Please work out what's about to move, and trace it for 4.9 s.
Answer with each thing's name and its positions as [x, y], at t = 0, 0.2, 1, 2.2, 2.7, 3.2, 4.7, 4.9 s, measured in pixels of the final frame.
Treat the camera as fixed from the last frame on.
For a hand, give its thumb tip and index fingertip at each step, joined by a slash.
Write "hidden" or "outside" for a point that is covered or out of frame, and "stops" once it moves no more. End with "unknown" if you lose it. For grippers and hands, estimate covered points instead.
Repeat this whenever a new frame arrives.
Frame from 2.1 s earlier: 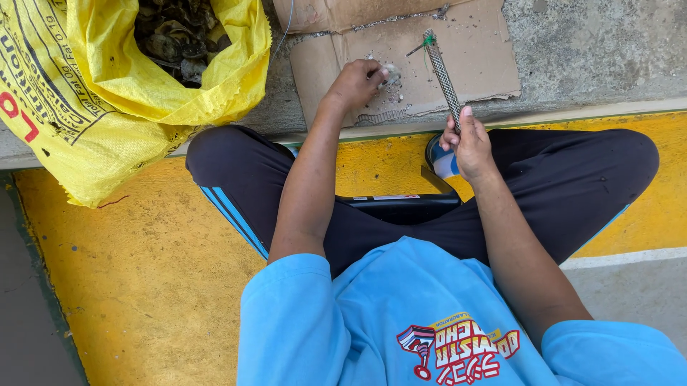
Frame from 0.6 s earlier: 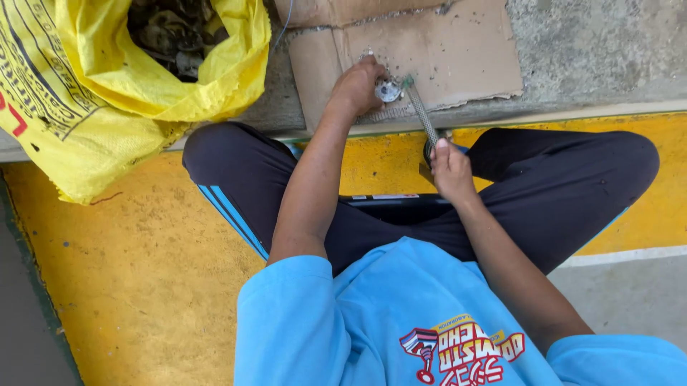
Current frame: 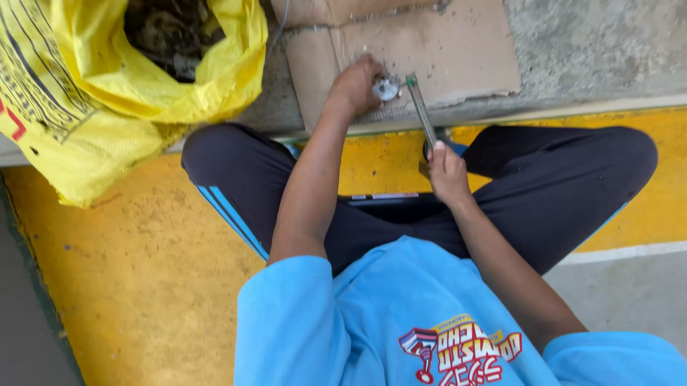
metal rod pick with green band and nail: [423, 114] [459, 97] [449, 90] [462, 86] [411, 108] [434, 93] [416, 108] [449, 96]
right hand: [445, 141]/[434, 154] [451, 137]/[438, 149] [448, 132]/[435, 148] [451, 131]/[436, 146] [431, 137]/[423, 156] [439, 135]/[426, 151] [440, 139]/[430, 155] [445, 134]/[431, 150]

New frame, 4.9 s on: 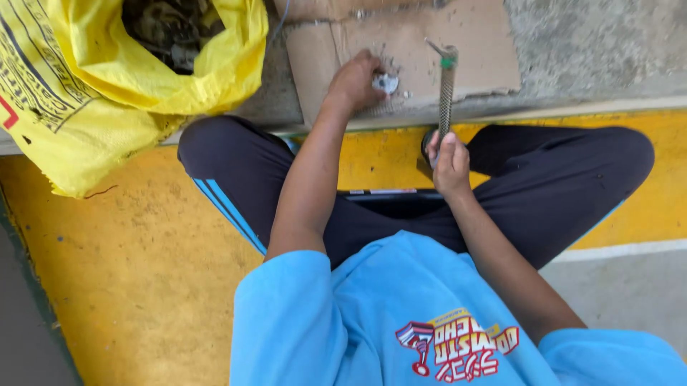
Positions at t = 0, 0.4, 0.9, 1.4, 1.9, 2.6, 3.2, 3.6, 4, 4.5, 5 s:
metal rod pick with green band and nail: [447, 98] [416, 114] [412, 119] [437, 102] [464, 95] [417, 110] [416, 108] [428, 99] [419, 105] [410, 111] [421, 110]
left hand: [384, 105]/[380, 80] [383, 103]/[379, 78] [382, 105]/[379, 80] [383, 105]/[379, 83] [383, 105]/[379, 79] [382, 105]/[378, 80] [380, 102]/[376, 73] [375, 96]/[376, 66] [369, 108]/[374, 82] [374, 107]/[385, 76] [373, 107]/[379, 82]
right hand: [443, 136]/[430, 151] [441, 141]/[429, 156] [437, 144]/[427, 158] [444, 139]/[432, 157] [448, 135]/[434, 149] [442, 138]/[431, 155] [438, 137]/[431, 157] [447, 134]/[435, 146] [436, 138]/[420, 139] stops

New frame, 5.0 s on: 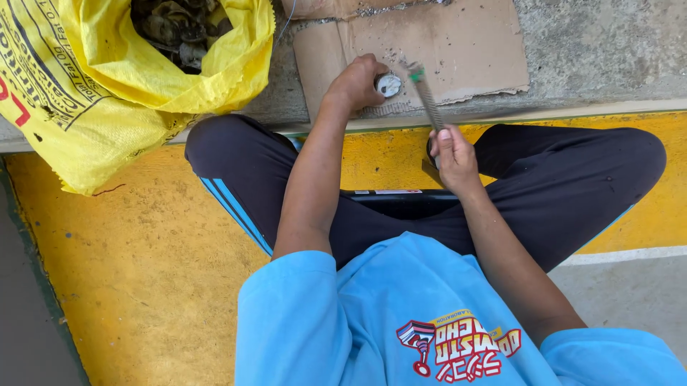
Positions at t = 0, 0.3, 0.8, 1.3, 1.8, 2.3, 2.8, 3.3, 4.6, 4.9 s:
metal rod pick with green band and nail: [429, 104] [451, 105] [452, 94] [431, 106] [420, 118] [446, 95] [449, 92] [424, 107] [432, 106] [421, 118]
right hand: [443, 132]/[431, 137] [452, 135]/[440, 136] [453, 132]/[441, 138] [455, 130]/[442, 142] [441, 137]/[434, 152] [448, 133]/[436, 144] [450, 133]/[440, 143] [447, 133]/[438, 145] [450, 143]/[442, 153] [450, 145]/[442, 152]

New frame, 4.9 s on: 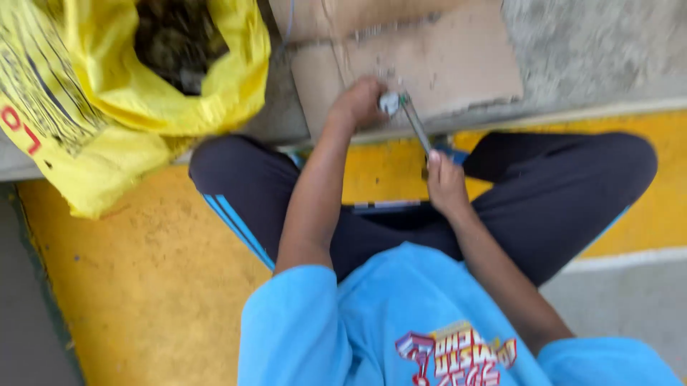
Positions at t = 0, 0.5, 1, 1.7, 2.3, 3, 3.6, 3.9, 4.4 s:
metal rod pick with green band and nail: [418, 127] [459, 116] [475, 95] [418, 128] [422, 112] [421, 117] [426, 114] [441, 107] [423, 119]
right hand: [447, 151]/[440, 158] [451, 152]/[443, 161] [457, 141]/[444, 153] [435, 148]/[431, 164] [435, 144]/[431, 147] stops

